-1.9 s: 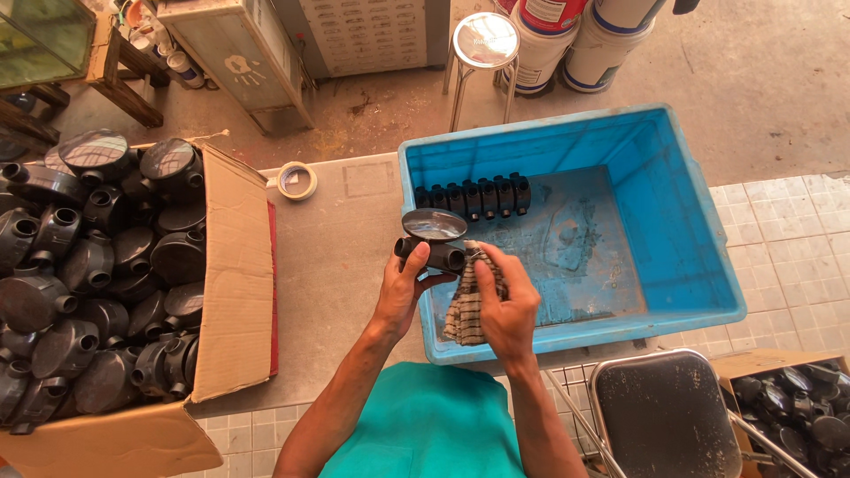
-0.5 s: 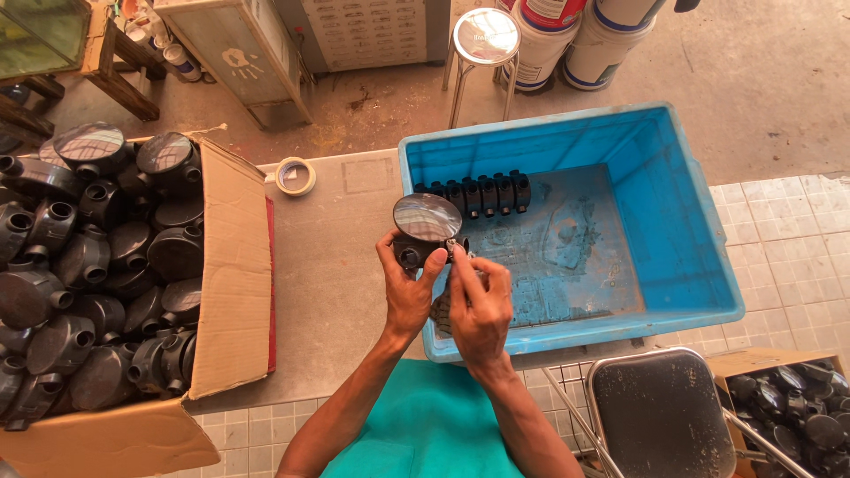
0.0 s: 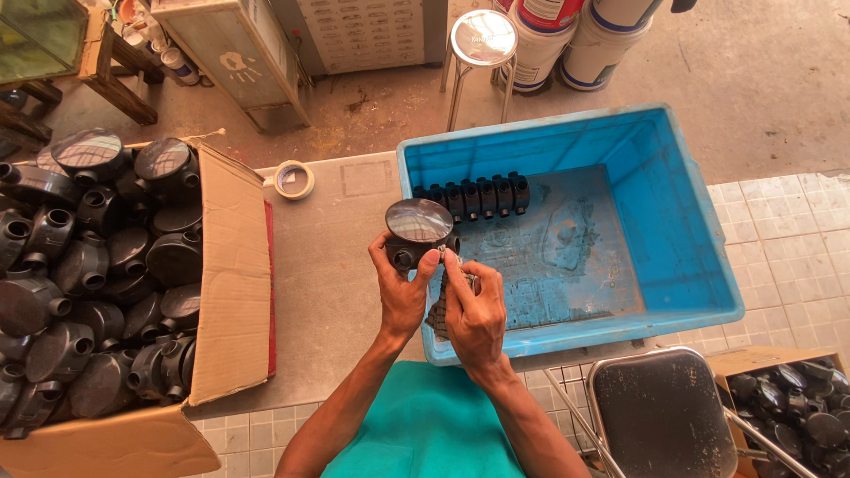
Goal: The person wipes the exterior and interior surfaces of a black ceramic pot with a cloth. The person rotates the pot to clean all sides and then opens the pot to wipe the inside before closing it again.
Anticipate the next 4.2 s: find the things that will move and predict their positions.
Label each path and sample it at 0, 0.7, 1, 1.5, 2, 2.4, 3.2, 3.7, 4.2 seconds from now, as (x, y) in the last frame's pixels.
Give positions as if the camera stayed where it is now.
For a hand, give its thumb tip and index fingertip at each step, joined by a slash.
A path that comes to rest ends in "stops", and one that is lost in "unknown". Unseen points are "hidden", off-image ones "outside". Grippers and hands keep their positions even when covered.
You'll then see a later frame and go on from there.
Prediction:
round black pot with hinged lid: (420, 235) (437, 249) (441, 256) (433, 244) (442, 247) (440, 245) (430, 242) (442, 247) (434, 256)
checkered cloth: (441, 308) (469, 308) (473, 309) (437, 304) (442, 301) (455, 306) (474, 304) (469, 318) (480, 317)
left hand: (439, 260)/(402, 239) (429, 248)/(437, 252) (427, 248)/(448, 259) (416, 241)/(438, 242) (428, 244)/(445, 244) (416, 236)/(448, 243) (388, 233)/(440, 240) (400, 235)/(441, 261) (419, 251)/(434, 252)
right hand: (456, 278)/(445, 259) (471, 266)/(466, 256) (468, 264)/(459, 254) (456, 267)/(457, 251) (448, 267)/(441, 251) (474, 263)/(470, 247) (489, 263)/(486, 246) (448, 288)/(457, 264) (473, 282)/(468, 268)

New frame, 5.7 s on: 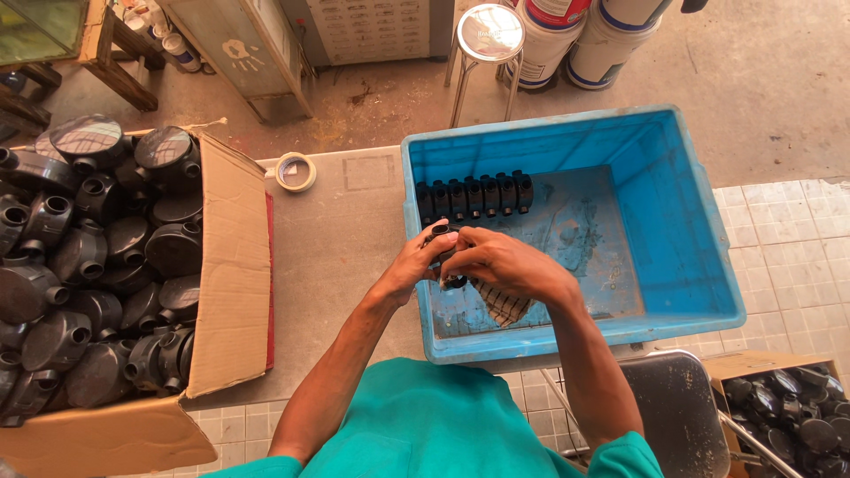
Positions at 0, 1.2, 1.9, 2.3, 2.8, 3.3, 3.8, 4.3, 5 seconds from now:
round black pot with hinged lid: (446, 255) (434, 205) (431, 212) (456, 214) (452, 225) (444, 234) (440, 237) (441, 242) (441, 232)
checkered cloth: (502, 303) (442, 272) (463, 281) (476, 273) (464, 293) (486, 280) (455, 269) (480, 241) (465, 256)
left hand: (459, 241)/(452, 226) (412, 198)/(427, 212) (413, 201)/(432, 212) (420, 213)/(446, 213) (422, 232)/(419, 199) (413, 240)/(419, 214) (416, 244)/(424, 220) (434, 252)/(438, 228) (411, 240)/(418, 216)
right hand: (455, 280)/(446, 288) (452, 255)/(446, 241) (477, 250)/(481, 232) (471, 240)/(484, 218) (474, 244)/(466, 247) (505, 268)/(529, 242) (462, 271)/(472, 245) (459, 271)/(455, 243) (451, 296)/(431, 273)

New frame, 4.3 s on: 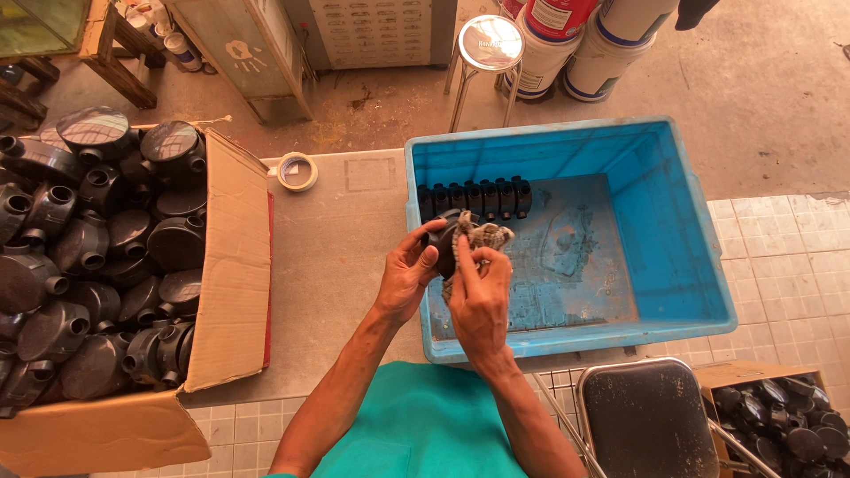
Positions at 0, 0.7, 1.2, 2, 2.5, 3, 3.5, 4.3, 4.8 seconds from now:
checkered cloth: (483, 240) (469, 255) (465, 256) (495, 237) (497, 244) (496, 247) (488, 244) (466, 232) (481, 262)
left hand: (437, 251)/(442, 228) (415, 238)/(422, 215) (422, 240)/(427, 215) (432, 246)/(437, 220) (431, 245)/(435, 218) (425, 241)/(429, 215) (423, 244)/(428, 220) (442, 245)/(445, 221) (417, 240)/(422, 221)
right hand: (462, 270)/(460, 242) (454, 294)/(435, 271) (451, 296)/(432, 270) (484, 269)/(470, 241) (488, 276)/(473, 248) (495, 279)/(475, 252) (483, 276)/(466, 248) (463, 269)/(440, 251) (479, 300)/(453, 285)

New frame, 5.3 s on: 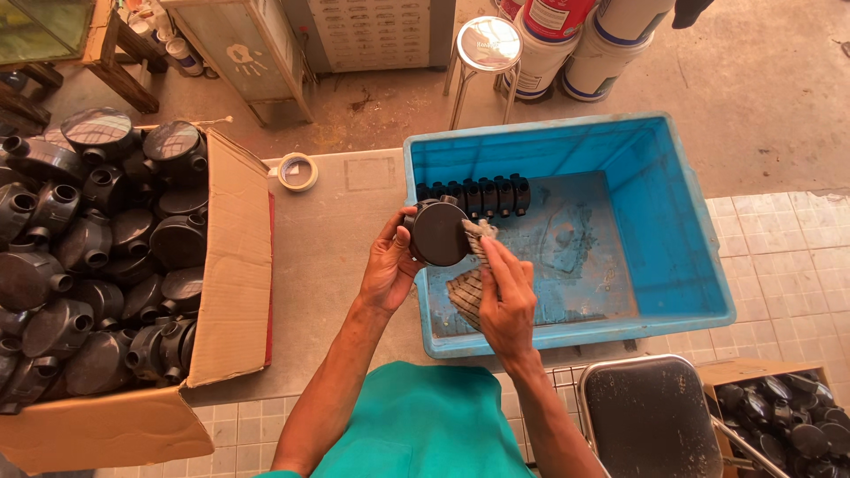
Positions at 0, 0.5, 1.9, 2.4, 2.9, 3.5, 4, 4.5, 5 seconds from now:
round black pot with hinged lid: (438, 232) (439, 240) (433, 230) (438, 230) (437, 235) (440, 242) (444, 249) (437, 226) (447, 229)
checkered cloth: (470, 279) (483, 248) (460, 252) (458, 253) (472, 240) (464, 262) (477, 228) (458, 249) (454, 247)
left hand: (405, 232)/(414, 214) (407, 245)/(417, 229) (404, 237)/(415, 221) (409, 240)/(419, 225) (408, 242)/(419, 227) (405, 240)/(417, 227) (416, 245)/(427, 231) (406, 230)/(416, 215) (427, 244)/(431, 227)
right hand: (487, 272)/(484, 246) (478, 276)/(464, 251) (449, 288)/(429, 263) (443, 291)/(421, 265) (453, 278)/(438, 254) (477, 254)/(465, 230) (477, 259)/(457, 237) (456, 288)/(430, 262) (451, 280)/(430, 255)

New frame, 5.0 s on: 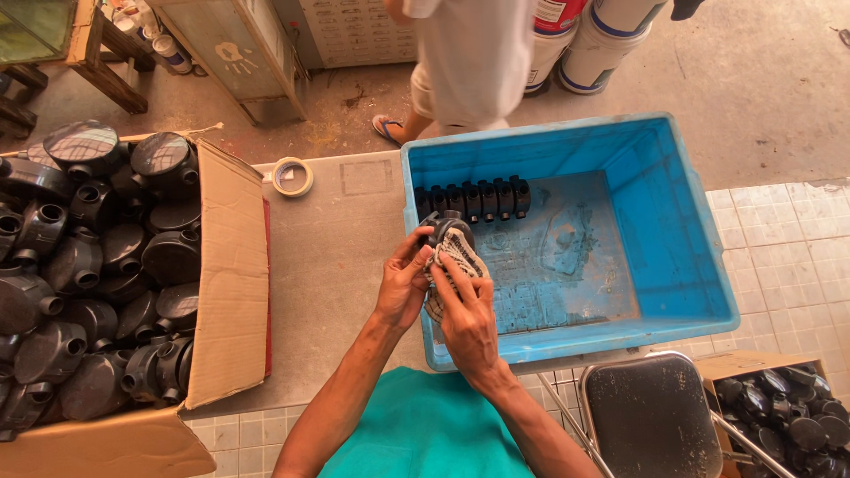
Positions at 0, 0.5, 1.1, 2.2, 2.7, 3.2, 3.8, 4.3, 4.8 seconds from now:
round black pot with hinged lid: (448, 240) (432, 236) (439, 241) (441, 264) (440, 263) (440, 255) (436, 240) (447, 250) (434, 248)
checkered cloth: (456, 263) (467, 271) (470, 256) (464, 252) (467, 247) (457, 281) (457, 269) (465, 251) (463, 317)
left hand: (427, 257)/(430, 239) (396, 243)/(403, 224) (406, 250)/(416, 234) (433, 269)/(435, 237) (435, 263)/(438, 235) (411, 253)/(421, 236) (403, 244)/(414, 229) (425, 255)/(433, 239) (400, 242)/(409, 231)
right hand: (453, 296)/(431, 273) (471, 292)/(453, 277) (458, 285)/(441, 269) (462, 272)/(449, 256) (461, 271)/(444, 257) (464, 282)/(460, 264) (439, 293)/(429, 276) (451, 275)/(444, 259) (471, 286)/(468, 273)

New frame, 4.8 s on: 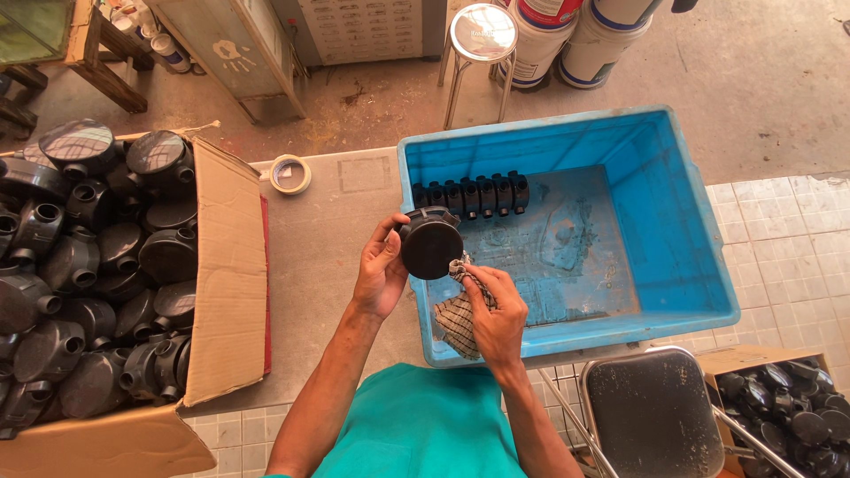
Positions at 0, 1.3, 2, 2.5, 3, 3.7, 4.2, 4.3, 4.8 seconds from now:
round black pot with hinged lid: (430, 244) (448, 271) (451, 265) (412, 252) (414, 263) (421, 290) stops
checkered cloth: (460, 313) (464, 349) (431, 338) (432, 323) (430, 334) (468, 313) (464, 336) stops
left hand: (396, 239)/(405, 227) (418, 285)/(433, 235) (418, 262)/(430, 221) (357, 231)/(423, 214) (371, 224)/(439, 224) (395, 242)/(456, 251) (396, 241)/(454, 252) (398, 244)/(453, 251) (404, 246)/(456, 256)
right hand: (467, 282)/(464, 269) (468, 298)/(453, 271) (439, 295)/(495, 255) (413, 336)/(449, 287) (431, 331)/(431, 321) (477, 295)/(471, 295) (457, 335)/(468, 287) (460, 335)/(466, 307) (454, 340)/(462, 321)

